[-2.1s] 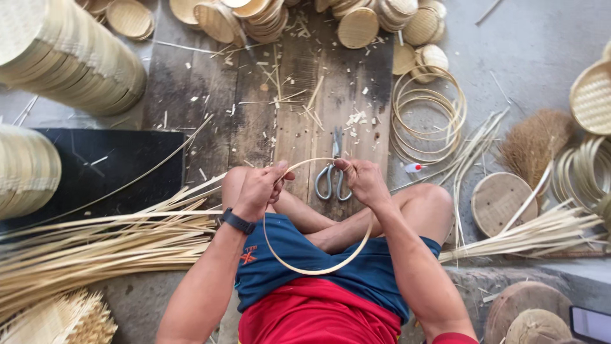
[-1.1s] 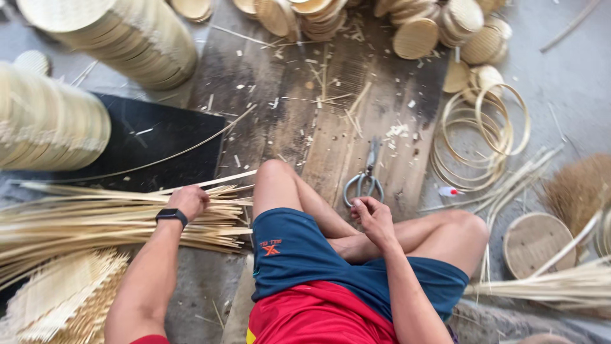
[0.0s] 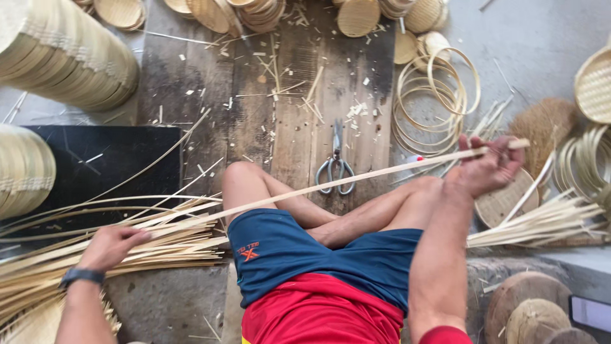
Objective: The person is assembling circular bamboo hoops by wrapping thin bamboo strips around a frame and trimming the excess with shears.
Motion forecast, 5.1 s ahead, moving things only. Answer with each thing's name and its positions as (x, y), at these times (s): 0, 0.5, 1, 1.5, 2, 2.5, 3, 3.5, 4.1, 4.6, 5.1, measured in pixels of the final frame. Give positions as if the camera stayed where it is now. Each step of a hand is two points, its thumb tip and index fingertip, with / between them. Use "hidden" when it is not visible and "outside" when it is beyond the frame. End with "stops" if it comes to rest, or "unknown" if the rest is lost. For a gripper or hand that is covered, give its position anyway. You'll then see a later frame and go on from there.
flat bamboo hoop strip: (325, 186) (237, 208) (241, 204) (243, 169) (265, 216) (242, 204) (247, 209) (288, 197) (302, 188) (266, 138) (279, 145)
left hand: (149, 236)/(145, 237) (76, 218)/(99, 209) (243, 176)/(254, 176) (228, 163)/(238, 153) (100, 184)/(90, 166) (223, 184)/(230, 191) (253, 196)/(254, 199) (264, 207)/(257, 222) (250, 168)/(258, 170) (220, 138)/(228, 150) (240, 148)/(248, 153)
right hand: (505, 139)/(506, 140) (342, 133)/(345, 122) (271, 180)/(252, 182) (243, 195)/(258, 172) (347, 129)/(356, 104) (273, 187)/(251, 189) (268, 199)/(265, 183) (270, 210)/(272, 199) (336, 166)/(339, 166) (426, 180)/(425, 178) (429, 170)/(424, 161)

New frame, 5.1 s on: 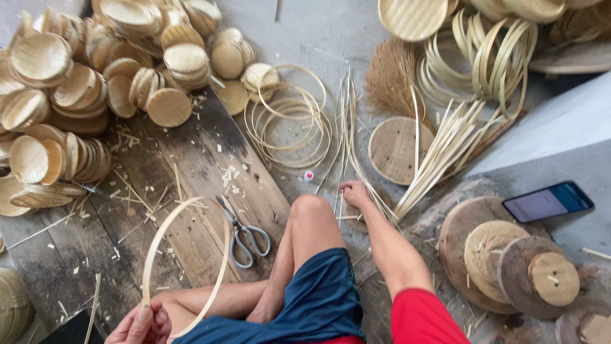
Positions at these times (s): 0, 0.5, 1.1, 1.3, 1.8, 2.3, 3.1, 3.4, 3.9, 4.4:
flat bamboo hoop strip: (187, 269) (185, 231) (201, 246) (227, 252) (197, 275) (242, 256) (200, 242) (244, 248) (197, 252) (159, 268)
thin bamboo binding strip: (342, 167) (301, 204) (212, 283) (222, 277) (215, 287) (264, 254) (200, 285) (207, 278) (194, 285) (96, 310)
left hand: (145, 309)/(159, 303) (180, 277)/(188, 267) (196, 293)/(207, 284) (211, 301)/(222, 299) (214, 292)/(218, 284) (239, 304)/(248, 304) (194, 288)/(207, 283) (219, 286)/(223, 276) (195, 282)/(206, 279) (188, 290)/(189, 276)
right hand: (339, 182)/(331, 176) (283, 220)/(280, 213) (216, 284)/(218, 281) (218, 269)/(217, 265) (213, 288)/(213, 276) (211, 287)/(219, 286) (200, 289)/(201, 292) (194, 281)/(193, 285) (199, 290)/(201, 291) (198, 285)/(195, 276)

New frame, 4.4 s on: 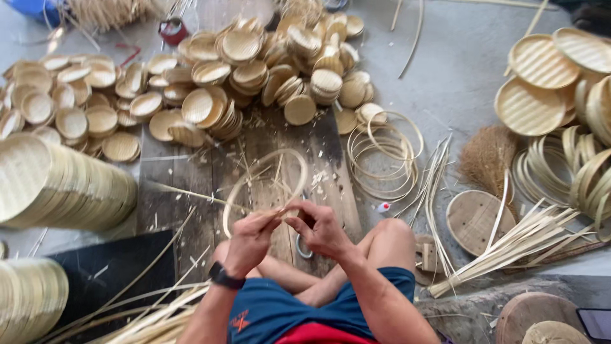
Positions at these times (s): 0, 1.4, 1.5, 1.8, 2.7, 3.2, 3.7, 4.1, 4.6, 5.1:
flat bamboo hoop strip: (265, 194) (268, 254) (272, 262) (270, 263) (289, 227) (237, 188) (222, 192) (324, 275) (328, 293) (374, 158)
thin bamboo binding strip: (215, 200) (298, 221) (300, 222) (244, 224) (285, 255) (344, 284) (301, 267) (270, 256) (312, 232) hidden
left hand: (274, 222)/(281, 212) (285, 224)/(288, 224) (285, 221)/(289, 226) (280, 216)/(286, 218) (256, 209)/(253, 204) (272, 238)/(272, 234) (250, 219)/(247, 214) (271, 232)/(281, 235) (284, 219)/(293, 230) (197, 303)/(199, 294)
right hand: (288, 220)/(287, 213) (295, 212)/(298, 210) (294, 215)/(296, 212) (292, 225)/(291, 220) (290, 262)/(305, 272) (331, 236)/(335, 251) (314, 241)/(313, 238) (284, 238)/(285, 226) (302, 227)/(303, 224) (379, 197)/(379, 206)

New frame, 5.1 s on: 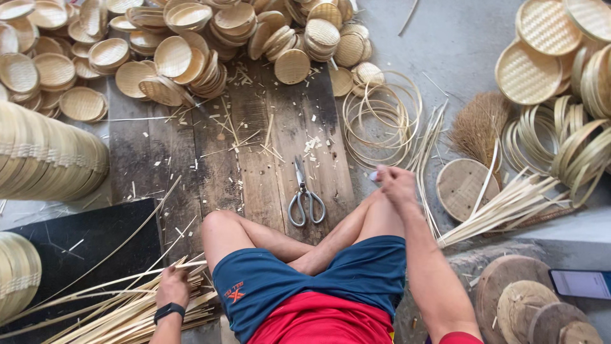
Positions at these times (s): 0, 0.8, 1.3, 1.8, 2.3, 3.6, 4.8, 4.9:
thin bamboo binding strip: hidden hidden (465, 173) (400, 156) (246, 253) (278, 224) (260, 203) (261, 202)
flat bamboo hoop strip: hidden (59, 281) (300, 203) (241, 254) (206, 260) (247, 243) (232, 164) (231, 165)
left hand: (187, 271)/(189, 262) (110, 253)/(112, 243) (188, 260)/(190, 257) (67, 297)/(61, 291) (200, 231)/(206, 237) (218, 226)/(234, 228) (227, 209)/(237, 202) (226, 210)/(237, 202)
right hand: (379, 167)/(377, 176) (263, 225)/(261, 215) (421, 148)/(426, 141) (349, 135)/(346, 126) (239, 231)/(208, 241) (260, 204)/(276, 204) (277, 204)/(278, 203) (277, 203)/(281, 202)

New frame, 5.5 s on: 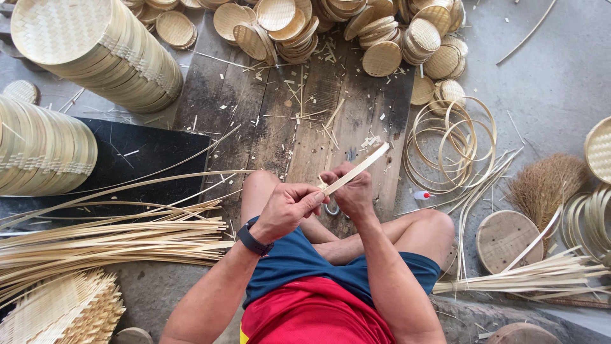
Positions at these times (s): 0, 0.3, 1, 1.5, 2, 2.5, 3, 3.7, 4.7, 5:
thin bamboo binding strip: (324, 183) (337, 159) (363, 179) (322, 195) (283, 168) (319, 238) (325, 165) (328, 195) (333, 196) (297, 160)
flat bamboo hoop strip: (353, 170) (326, 161) (368, 201) (324, 168) (384, 220) (326, 166) (382, 183) (378, 182) (296, 237) (317, 232)
left hand: (318, 195)/(325, 201) (317, 192)/(321, 189) (338, 221)/(341, 228) (319, 204)/(324, 200) (342, 231)/(348, 234) (319, 196)/(323, 197) (336, 212)/(342, 211) (340, 194)/(337, 179) (320, 183)/(323, 192) (317, 173)/(313, 174)
right hand: (325, 172)/(325, 177) (338, 179)/(347, 170) (327, 180)/(331, 186) (327, 208)/(327, 203) (328, 187)/(327, 197) (331, 219)/(328, 212) (340, 182)/(338, 190) (334, 191)/(321, 185) (340, 190)/(342, 190) (351, 189)/(352, 181)

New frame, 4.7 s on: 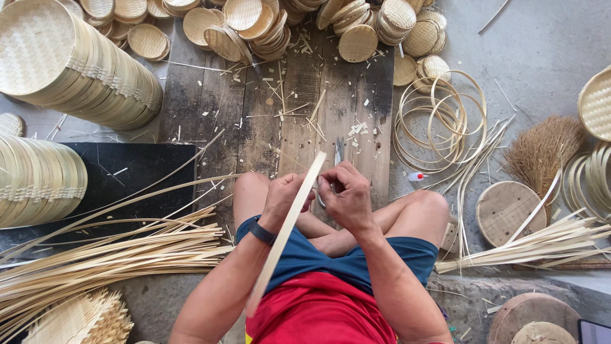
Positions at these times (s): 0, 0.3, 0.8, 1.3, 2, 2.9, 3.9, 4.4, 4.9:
thin bamboo binding strip: (319, 186) (276, 156) (300, 170) (300, 169) (289, 150) hidden hidden hidden hidden
flat bamboo hoop strip: (286, 232) (308, 225) (317, 166) (286, 144) (262, 151) (277, 166) (303, 221) (438, 102) (438, 102)
metal shears: (336, 170) (336, 170) (336, 170) (336, 170) (318, 210) (327, 203) (319, 183) stops
long flat bamboo strip: (119, 204) (119, 204) (119, 204) (119, 204) (119, 204) (119, 204) (119, 204) (140, 188) (132, 174)
left hand: (305, 176)/(310, 184) (299, 166)/(296, 168) (291, 166)/(293, 157) (258, 157)/(263, 148) (267, 165)/(267, 160) (260, 170)/(261, 165) (264, 180)/(267, 191) (204, 176)/(205, 183) (192, 171)/(202, 178)
right hand: (323, 180)/(325, 180) (333, 177)/(333, 169) (304, 187)/(308, 202) (333, 193)/(344, 189) (316, 227)/(334, 222) (318, 217)/(337, 219) (333, 175)/(331, 183) (391, 161)/(387, 161) (310, 133)/(309, 131)

